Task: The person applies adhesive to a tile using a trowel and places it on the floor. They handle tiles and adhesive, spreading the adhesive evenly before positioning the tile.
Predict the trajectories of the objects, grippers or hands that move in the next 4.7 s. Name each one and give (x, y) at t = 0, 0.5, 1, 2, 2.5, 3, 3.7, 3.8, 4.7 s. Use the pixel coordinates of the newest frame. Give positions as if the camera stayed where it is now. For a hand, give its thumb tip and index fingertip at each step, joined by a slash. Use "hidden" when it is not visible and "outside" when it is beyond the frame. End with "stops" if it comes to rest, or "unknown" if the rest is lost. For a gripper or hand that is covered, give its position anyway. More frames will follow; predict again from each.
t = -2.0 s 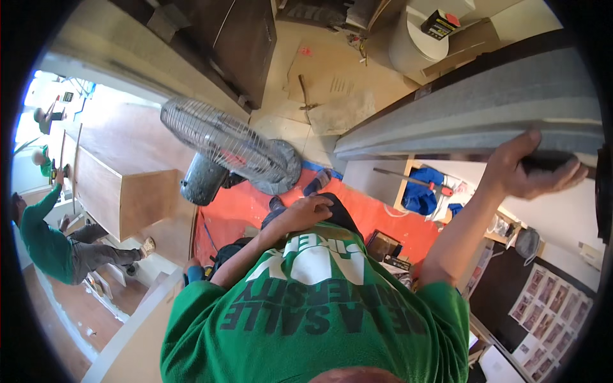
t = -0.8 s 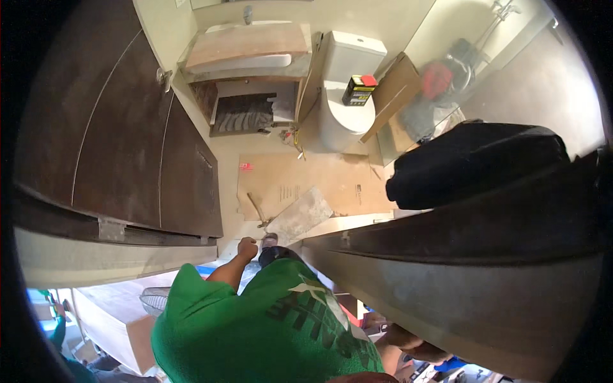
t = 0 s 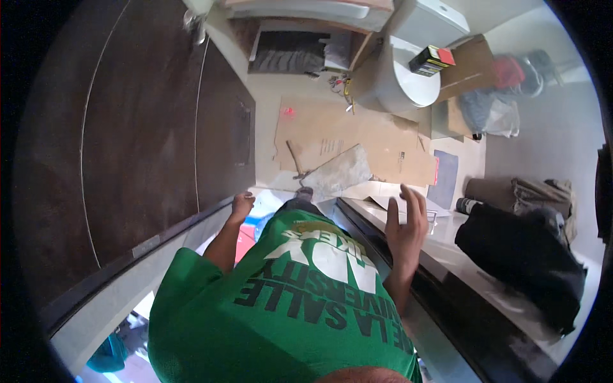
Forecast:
plywood board: (316, 3) (316, 3) (316, 3) (316, 3) outside outside (397, 37) (392, 52) (416, 26)
left hand: (253, 199)/(253, 196) (260, 210)/(256, 203) (284, 196)/(284, 198) (296, 76)/(294, 80) (310, 9)/(311, 9) (369, 37)/(360, 34) (373, 83)/(369, 84) (361, 94)/(357, 96) (396, 62)/(393, 68)
right hand: (396, 200)/(406, 185) (379, 154)/(381, 150) (392, 121)/(393, 118) (372, 13)/outside (376, 24)/(365, 9) (411, 43)/(400, 29) (439, 66)/(421, 57) (426, 73)/(411, 67) (462, 50)/(454, 53)

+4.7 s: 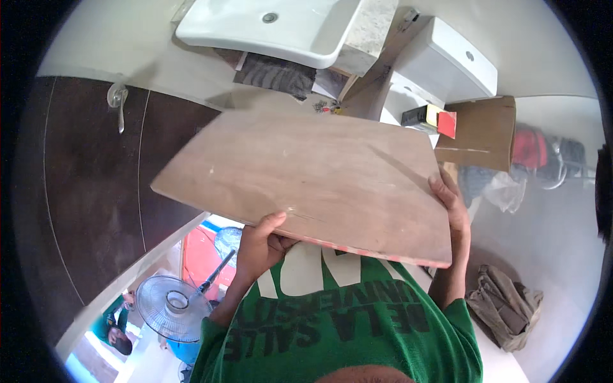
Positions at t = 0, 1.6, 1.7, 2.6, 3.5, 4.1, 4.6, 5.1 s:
plywood board: (311, 182) (268, 21) (273, 26) (193, 8) stops
gray laminate sheet: hidden (421, 221) (421, 221) (378, 262) (390, 246) (414, 177) (404, 95) (269, 20)
left hand: (279, 215)/(288, 208) (245, 54)/(255, 58) (243, 57)/(255, 62) (250, 117)/(249, 111) (326, 168)/(324, 164) (372, 175)/(377, 173) (320, 96)/(335, 83) (236, 78)/(238, 80)
right hand: (435, 179)/(431, 164) (357, 24)/(366, 27) (359, 25)/(371, 26) (344, 253)/(344, 264) (368, 249)/(373, 251) (331, 222)/(344, 224) (390, 216)/(391, 213) (367, 88)/(386, 93)

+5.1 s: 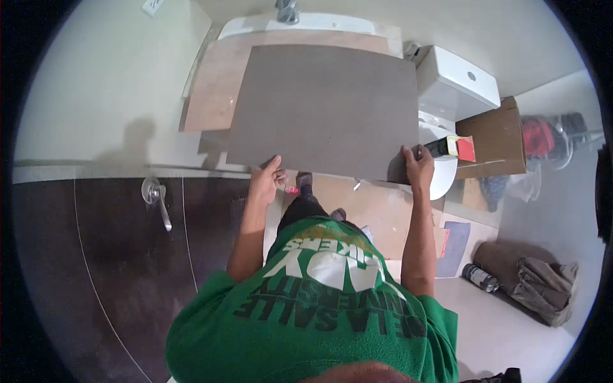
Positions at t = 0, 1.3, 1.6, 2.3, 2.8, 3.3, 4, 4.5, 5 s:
gray laminate sheet: (328, 110) (301, 83) (296, 83) (309, 84) (307, 79) (317, 88) stops
contact adhesive can: (443, 147) (443, 147) (443, 147) (443, 147) (443, 147) (443, 147) (443, 147) (449, 151) (470, 155)
red spreader card: (466, 149) (466, 149) (466, 149) (466, 149) (466, 149) (466, 149) (467, 146) (491, 165) (490, 230)
left hand: (279, 157)/(279, 158) (264, 110)/(254, 96) (206, 106)/(196, 99) (238, 105)/(230, 94) (237, 103)/(233, 96) (234, 103)/(230, 97) (429, 179)/(424, 148) (443, 164)/(435, 137) (466, 165)/(462, 145)
right hand: (405, 148)/(419, 146) (382, 117)/(404, 111) (377, 114)/(399, 100) (424, 130)/(429, 129) (390, 145)/(397, 143) (395, 157)/(397, 156) (458, 157)/(462, 143) (490, 172)/(494, 167) (492, 235)/(493, 229)

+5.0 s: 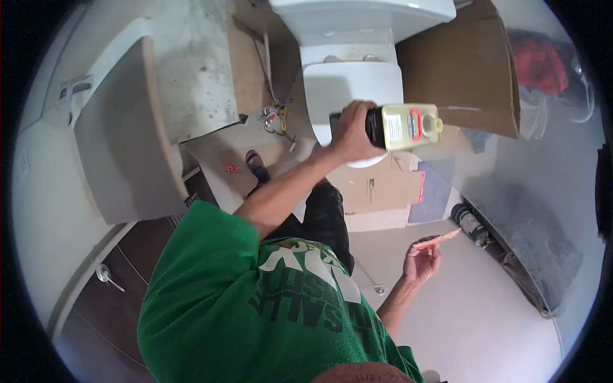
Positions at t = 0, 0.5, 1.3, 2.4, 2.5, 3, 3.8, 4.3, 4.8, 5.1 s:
contact adhesive can: (393, 127) (160, 340) (74, 225) (70, 219) (67, 224) (64, 239) (75, 247) (77, 251) (70, 269) (77, 288)
red spreader card: (437, 239) (457, 162) (340, 182) (335, 213) (326, 223) (146, 240) (73, 206) (66, 208) (120, 198) (180, 255)
left hand: (388, 144)/(375, 109) (202, 349)/(110, 297) (73, 219)/(52, 205) (70, 214)/(51, 191) (68, 219)/(48, 194) (63, 240)/(40, 214) (73, 247)/(53, 229) (75, 253)/(53, 239) (73, 283)/(58, 275) (86, 315)/(66, 295)
right hand: (437, 249)/(442, 238) (454, 174)/(451, 158) (356, 194)/(355, 175) (352, 225)/(357, 203) (344, 236)/(350, 213) (165, 240)/(165, 214) (88, 200)/(78, 194) (87, 205)/(71, 201) (145, 200)/(125, 191) (215, 253)/(200, 243)

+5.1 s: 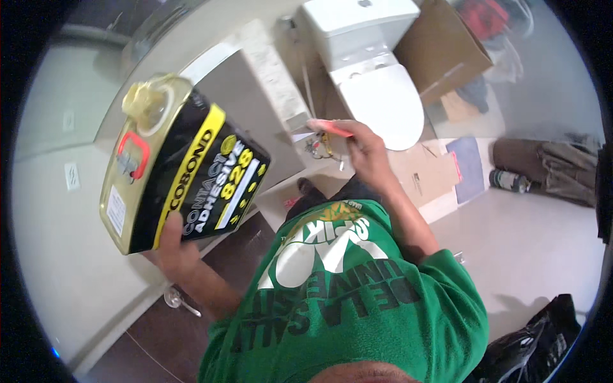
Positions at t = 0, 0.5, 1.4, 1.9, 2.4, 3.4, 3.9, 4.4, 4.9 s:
gray laminate sheet: (254, 110) (254, 110) (254, 110) (254, 110) (218, 133) (217, 141) (220, 138) (214, 135) (215, 138)
contact adhesive can: (184, 168) (407, 72) (394, 81) stops
red spreader card: (329, 128) (467, 187) (458, 123) (264, 112) (258, 75) (178, 136) (165, 168) (159, 181) (175, 151)
left hand: (177, 209)/(150, 184) (409, 87)/(388, 66) (413, 146)/(399, 131) (203, 231)/(203, 233) (191, 212)/(198, 212) (193, 213)/(192, 206) (190, 210)/(189, 202) (186, 213)/(185, 206) (186, 215)/(183, 207)
right hand: (351, 137)/(341, 125) (472, 191)/(469, 184) (466, 123)/(461, 113) (270, 110)/(267, 101) (260, 83)/(262, 78) (183, 140)/(183, 136) (171, 168)/(170, 167) (166, 170)/(160, 170) (178, 153)/(181, 150)

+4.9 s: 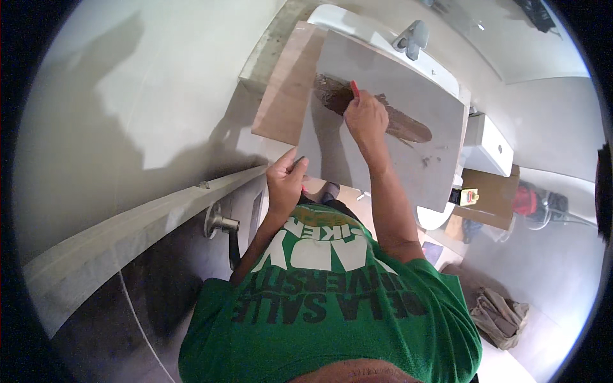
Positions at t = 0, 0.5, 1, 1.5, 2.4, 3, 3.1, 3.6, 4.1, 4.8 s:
red spreader card: (354, 91) (316, 115) (345, 89) (303, 133) (316, 118) (308, 168) (320, 145) (305, 159) (313, 157) (309, 151)
left hand: (306, 160)/(303, 145) (303, 158)/(300, 145) (300, 158)/(298, 146) (302, 157)/(302, 147) (284, 161)/(288, 160) (278, 161)/(292, 156) (276, 165)/(290, 162) (269, 167)/(293, 159) (269, 161)/(295, 157) (272, 162)/(290, 157)
right hand: (359, 98)/(359, 97) (342, 122)/(326, 110) (362, 109)/(356, 99) (321, 144)/(310, 131) (335, 129)/(326, 120) (320, 178)/(309, 164) (328, 158)/(318, 145) (321, 165)/(309, 157) (329, 172)/(318, 162) (332, 160)/(315, 156)

